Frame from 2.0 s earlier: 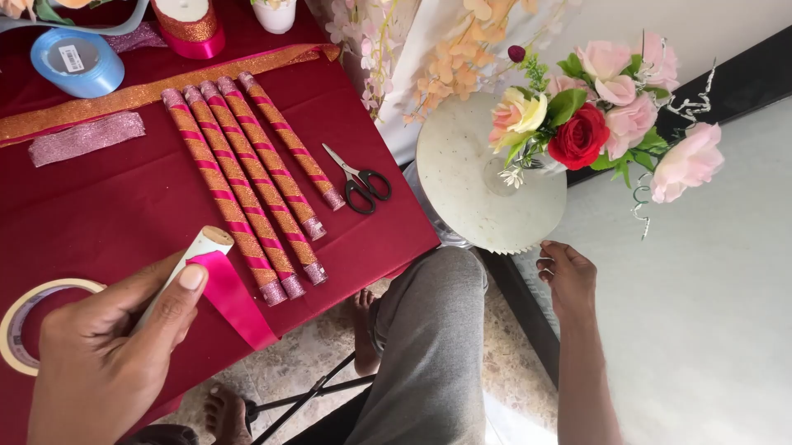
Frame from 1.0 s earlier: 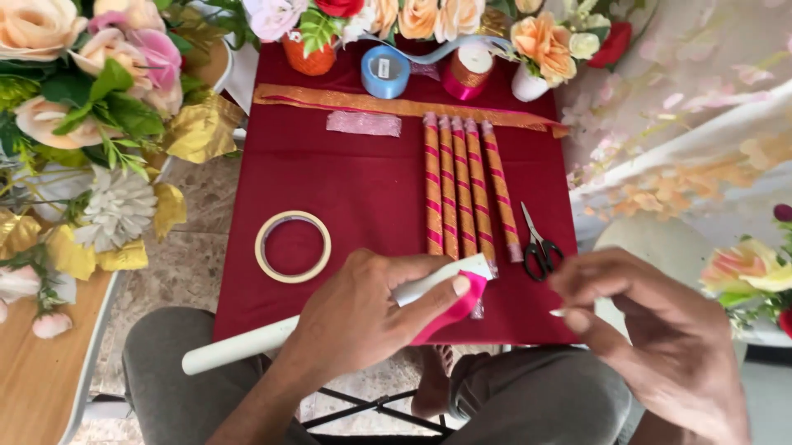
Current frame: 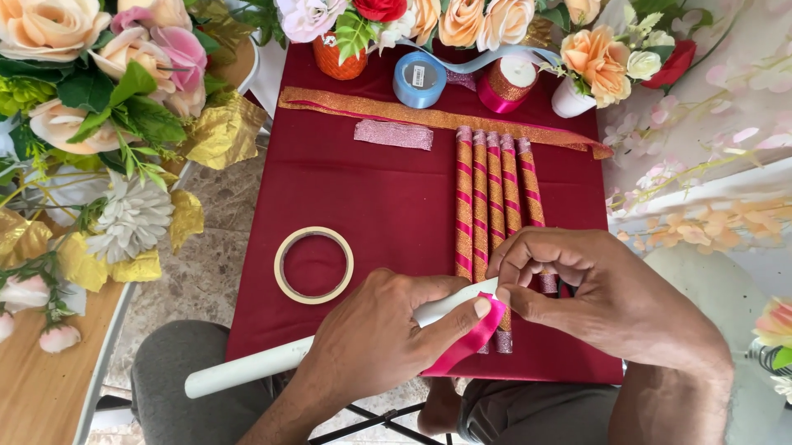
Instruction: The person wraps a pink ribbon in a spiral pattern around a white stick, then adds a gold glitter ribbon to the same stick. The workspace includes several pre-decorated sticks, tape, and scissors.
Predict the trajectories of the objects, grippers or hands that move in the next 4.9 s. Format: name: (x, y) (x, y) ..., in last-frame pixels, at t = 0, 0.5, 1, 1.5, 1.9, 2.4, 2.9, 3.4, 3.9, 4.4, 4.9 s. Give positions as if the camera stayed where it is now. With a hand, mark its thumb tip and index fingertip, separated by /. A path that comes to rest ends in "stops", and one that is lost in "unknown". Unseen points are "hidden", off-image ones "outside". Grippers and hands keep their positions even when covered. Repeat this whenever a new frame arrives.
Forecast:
white stick: (346, 336) (346, 336) (344, 337) (339, 335) (338, 335) (336, 336) (363, 343) (391, 346) (407, 336) (410, 341) (434, 328)
pink satin ribbon: (471, 340) (471, 339) (469, 337) (465, 335) (463, 335) (460, 334) (446, 327) (472, 305) (484, 306) (487, 309) (507, 307)
left hand: (485, 307)/(489, 287) (485, 305)/(491, 286) (482, 301)/(489, 287) (478, 296)/(482, 283) (471, 298)/(476, 265) (471, 294)/(475, 261) (472, 272)/(414, 318) (444, 234)/(448, 300) (445, 229)/(443, 301) (450, 236)/(436, 306) (466, 250)/(468, 322)
right hand: (501, 296)/(501, 304) (497, 295)/(501, 305) (497, 292)/(506, 299) (491, 295)/(505, 292) (482, 276)/(485, 283) (484, 280)/(476, 276) (477, 300)/(453, 246) (466, 270)/(460, 284) (464, 264)/(468, 282) (464, 268)/(472, 285) (486, 265)/(473, 261)

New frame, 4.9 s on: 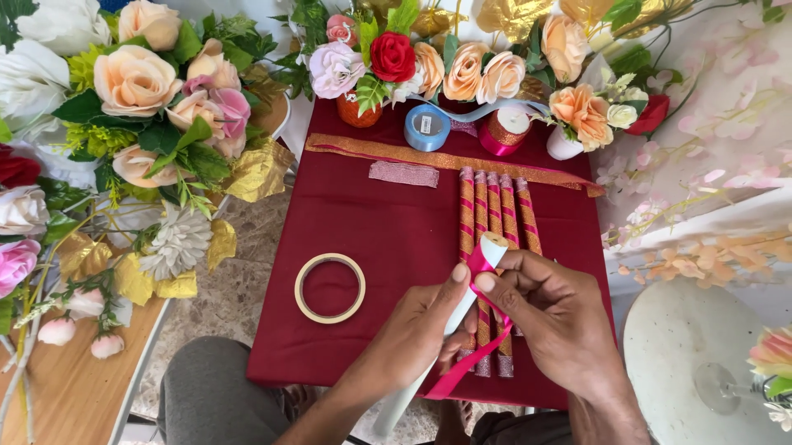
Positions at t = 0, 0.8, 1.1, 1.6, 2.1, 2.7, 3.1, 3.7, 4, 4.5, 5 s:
white stick: (436, 340) (426, 336) (429, 335) (430, 337) (438, 342) (434, 332) (430, 325) (431, 328) (431, 329) (434, 334) (447, 324)
pink satin ribbon: (500, 321) (484, 315) (485, 314) (484, 318) (492, 325) (490, 316) (486, 311) (480, 315) (479, 316) (478, 317) (491, 299)
left hand: (463, 270)/(467, 337) (436, 245)/(433, 317) (437, 247)/(430, 317) (435, 251)/(427, 321) (444, 259)/(433, 335) (446, 255)/(447, 318) (438, 243)/(439, 312) (430, 245)/(428, 317) (430, 249)/(423, 322) (435, 254)/(426, 328) (460, 262)/(457, 329)
right hand: (481, 283)/(470, 281) (469, 282)/(470, 299) (469, 283)/(471, 301) (468, 285)/(468, 298) (466, 293)/(453, 293) (471, 280)/(466, 273) (467, 278)/(463, 288) (461, 282)/(463, 295) (461, 285)/(462, 296) (461, 289)/(462, 271) (476, 278)/(467, 276)

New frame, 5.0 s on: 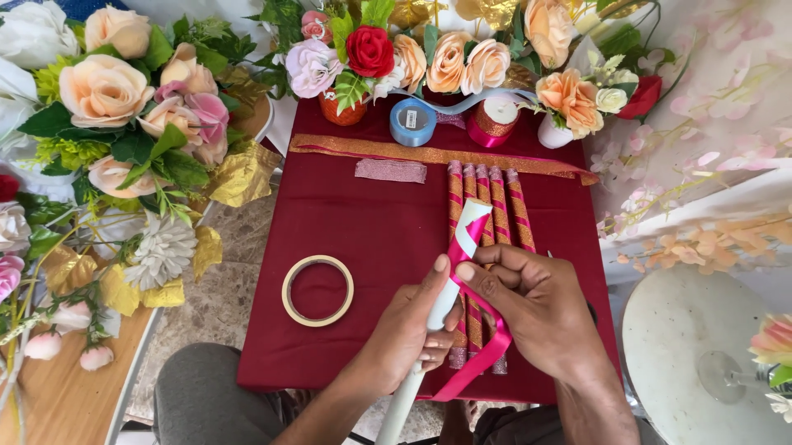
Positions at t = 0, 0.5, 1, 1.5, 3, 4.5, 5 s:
white stick: (432, 324) (418, 316) (415, 316) (419, 317) (421, 310) (437, 308) (432, 305)
pink satin ribbon: (476, 297) (460, 291) (457, 291) (455, 292) (452, 282) (462, 281) (448, 272)
left hand: (443, 259)/(444, 329) (425, 247)/(425, 313) (417, 243)/(420, 314) (419, 248)/(415, 320) (425, 246)/(424, 315) (445, 256)/(438, 328) (426, 243)/(427, 317)

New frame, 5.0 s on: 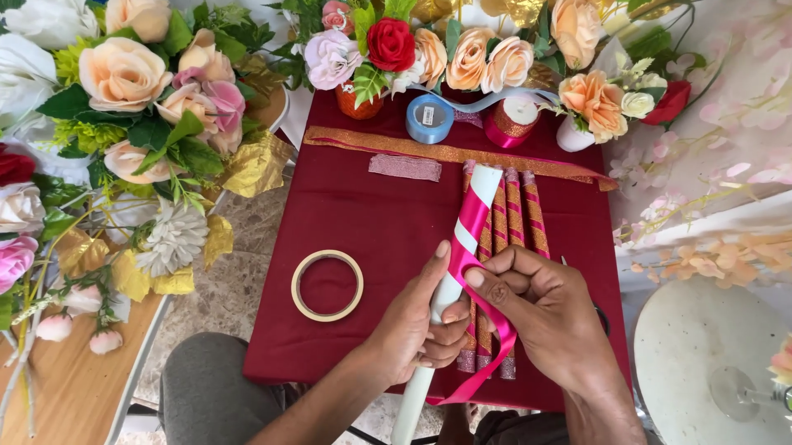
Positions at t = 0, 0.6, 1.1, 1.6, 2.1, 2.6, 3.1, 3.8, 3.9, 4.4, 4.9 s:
white stick: (444, 307) (446, 303) (443, 305) (442, 310) (450, 296) (440, 288) (441, 293) (443, 301) (448, 297) (449, 285) (439, 279)
pink satin ribbon: (463, 274) (466, 271) (460, 271) (458, 273) (472, 259) (457, 261) (456, 262) (455, 268) (460, 265) (464, 258) (454, 255)
left hand: (442, 244)/(439, 319) (448, 244)/(443, 317) (443, 243)/(438, 318) (445, 248)/(431, 322) (458, 250)/(447, 319) (439, 235)/(435, 308) (438, 239)/(433, 312) (440, 245)/(435, 326) (447, 244)/(458, 326) (446, 246)/(442, 315) (434, 232)/(431, 307)
right hand: (473, 280)/(469, 287) (477, 281)/(477, 292) (474, 282)/(473, 289) (471, 289)/(456, 280) (473, 273)/(465, 268) (469, 275)/(463, 282) (468, 276)/(467, 287) (464, 285)/(449, 274) (468, 280)/(454, 270) (468, 275)/(459, 256) (466, 274)/(461, 281)

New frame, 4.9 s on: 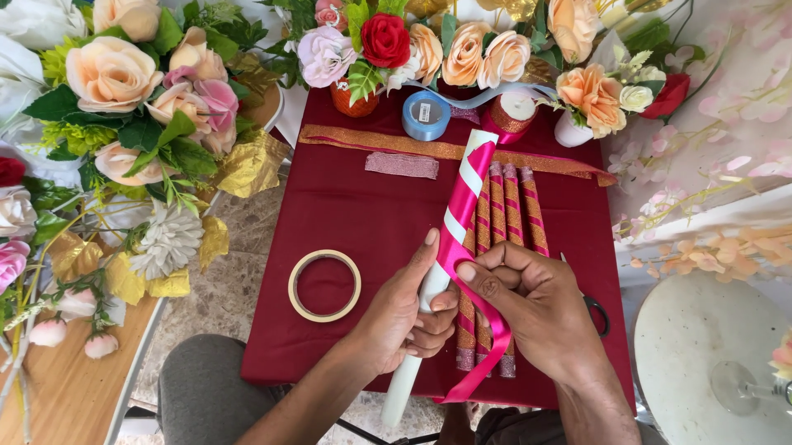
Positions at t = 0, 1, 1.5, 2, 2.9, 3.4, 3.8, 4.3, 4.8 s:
white stick: (437, 278) (441, 291) (459, 271) (446, 264) (451, 274) (463, 263) (451, 258) stops
pink satin ribbon: (452, 253) (452, 264) (470, 249) (456, 249) (458, 260) (469, 245) (459, 250) (453, 250) (453, 258)
left hand: (431, 231)/(429, 306) (436, 244)/(424, 321) (455, 248)/(440, 315) (438, 234)/(430, 307) (441, 245)/(430, 321) (453, 248)/(451, 320) (440, 240)/(434, 309) (434, 234)/(428, 308) (436, 238)/(426, 315)
right hand: (464, 272)/(459, 280) (462, 286)/(445, 267) (473, 266)/(463, 261) (467, 268)/(458, 276) (466, 281)/(463, 255) (469, 267)/(457, 264) (467, 270)/(458, 258) (463, 269)/(459, 272) (463, 276)/(458, 273)

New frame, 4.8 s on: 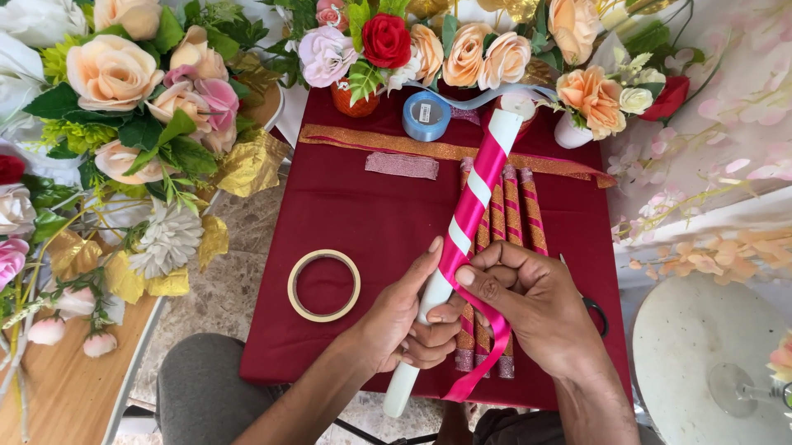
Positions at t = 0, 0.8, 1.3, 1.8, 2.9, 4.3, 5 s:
white stick: (449, 263) (462, 255) (446, 245) (449, 248) (466, 241) (456, 239) (473, 233)
pink satin ribbon: (453, 258) (466, 246) (451, 249) (451, 252) (466, 238) (453, 251) (467, 247)
left hand: (436, 239)/(426, 316) (450, 248)/(442, 314) (431, 232)/(429, 303) (431, 237)/(429, 310) (455, 249)/(458, 310) (436, 238)/(427, 313) (450, 243)/(458, 323)
right hand: (463, 277)/(457, 274) (467, 269)/(459, 256) (462, 270)/(453, 274) (460, 273)/(454, 279) (468, 262)/(458, 256) (463, 272)/(459, 279) (469, 270)/(456, 264)

